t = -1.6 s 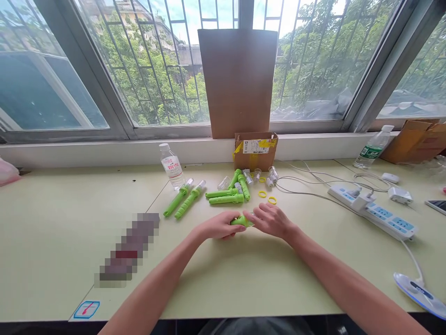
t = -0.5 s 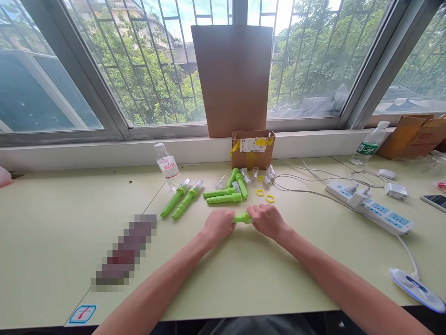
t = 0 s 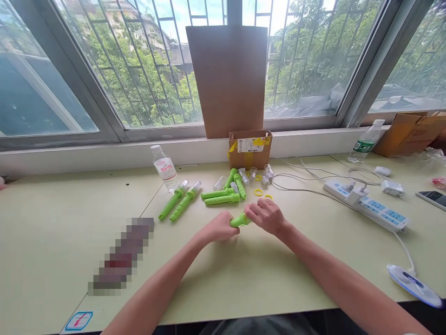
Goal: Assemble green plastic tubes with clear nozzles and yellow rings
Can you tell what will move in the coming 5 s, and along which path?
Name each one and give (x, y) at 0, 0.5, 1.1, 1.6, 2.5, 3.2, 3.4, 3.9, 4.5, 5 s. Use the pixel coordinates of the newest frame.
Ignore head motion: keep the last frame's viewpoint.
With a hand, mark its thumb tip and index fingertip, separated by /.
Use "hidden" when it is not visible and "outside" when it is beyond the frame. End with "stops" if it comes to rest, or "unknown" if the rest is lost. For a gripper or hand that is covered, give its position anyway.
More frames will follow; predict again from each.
green tube with clear nozzle: (237, 221) (239, 219) (238, 220) (239, 219) (242, 212) (193, 198) (195, 199) (193, 203) stops
green plastic tube: (222, 200) (222, 200) (222, 200) (222, 200) (222, 200) (222, 200) (222, 200) (222, 200) (224, 202) (224, 212)
left hand: (234, 231)/(232, 235) (230, 223)/(230, 225) (235, 226)/(233, 230) (233, 224)/(232, 228) (239, 217)/(235, 214) (200, 197)/(195, 192) (197, 200)/(195, 193) (218, 202)/(218, 191) (232, 213)/(233, 200) (234, 214)/(233, 204)
right hand: (253, 207)/(249, 210) (257, 215)/(252, 215) (255, 207)/(250, 210) (259, 210)/(253, 213) (256, 208)/(247, 196) (252, 206)/(248, 189) (252, 206)/(247, 190) (250, 212)/(245, 208) stops

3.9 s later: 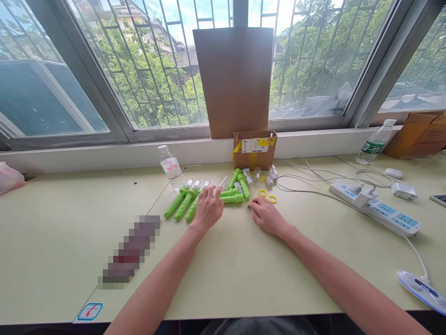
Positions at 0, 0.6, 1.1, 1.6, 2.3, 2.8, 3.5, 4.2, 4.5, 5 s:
green plastic tube: (229, 199) (228, 202) (228, 211) stops
yellow ring: (272, 199) (272, 199) (272, 199) hidden hidden (269, 198) (258, 204) (256, 205) (257, 208) (257, 210)
left hand: (222, 201)/(222, 190) (236, 212)/(237, 200) (238, 213)/(237, 203) stops
right hand: (254, 212)/(249, 208) (253, 212)/(248, 209) (253, 211)/(249, 208) (264, 203)/(263, 201) (268, 203)/(265, 199) (270, 202)/(265, 197) (259, 202)/(258, 196) (256, 210)/(251, 205) (256, 211)/(249, 202) (253, 213)/(249, 206)

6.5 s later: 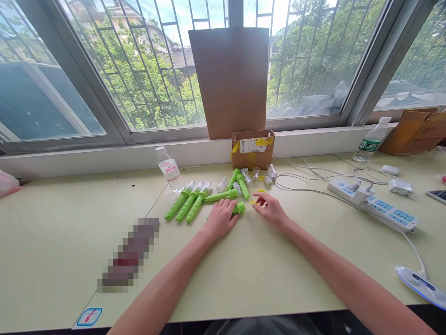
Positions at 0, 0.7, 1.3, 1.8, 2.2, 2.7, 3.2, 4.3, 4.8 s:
green plastic tube: (229, 213) (234, 216) (234, 216) (234, 217) (233, 217) (234, 217) (233, 215) (234, 219) (232, 224)
yellow ring: (254, 202) (249, 206) stops
left hand: (237, 215)/(239, 205) (241, 217)/(243, 208) (241, 216)/(242, 207) (240, 217)/(242, 206) (241, 218)/(248, 206) (244, 216)/(246, 205) (245, 212)/(246, 202) (246, 212)/(247, 204) (244, 208)/(247, 204)
right hand: (254, 205)/(252, 197) (249, 210)/(249, 202) (249, 212)/(247, 204) (248, 213)/(245, 203) (247, 214)/(245, 204) (246, 212)/(246, 209) (246, 211)/(247, 208) (244, 215)/(250, 212) (244, 217)/(250, 211)

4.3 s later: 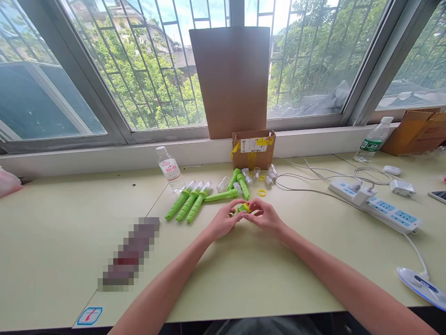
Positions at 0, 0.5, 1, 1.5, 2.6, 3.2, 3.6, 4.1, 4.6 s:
green plastic tube: (234, 219) (233, 224) stops

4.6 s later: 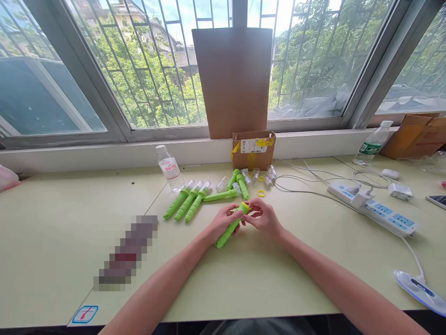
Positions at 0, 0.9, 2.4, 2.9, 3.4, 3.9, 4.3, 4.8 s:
green plastic tube: (232, 226) (241, 206) stops
yellow ring: (247, 205) (258, 195) stops
left hand: (244, 210)/(247, 210) (244, 215)/(242, 207) (239, 206)/(234, 206) (240, 210)/(236, 210) (239, 209)/(234, 212) (237, 205)/(233, 215) (232, 201)/(233, 215) (241, 210)/(237, 208)
right hand: (243, 217)/(247, 210) (252, 204)/(261, 201) stops

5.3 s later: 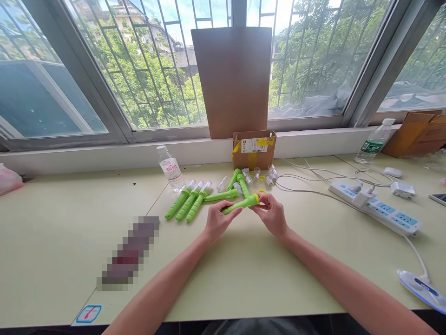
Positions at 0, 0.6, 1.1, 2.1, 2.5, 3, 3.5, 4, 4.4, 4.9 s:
left hand: (241, 209)/(237, 209) (238, 205)/(235, 217) (242, 211)/(238, 210) (239, 206)/(234, 216) (244, 211)/(239, 208) (241, 208)/(239, 211) (243, 214)/(237, 214) (242, 209)/(238, 216) (242, 208)/(239, 219) (244, 214)/(239, 213)

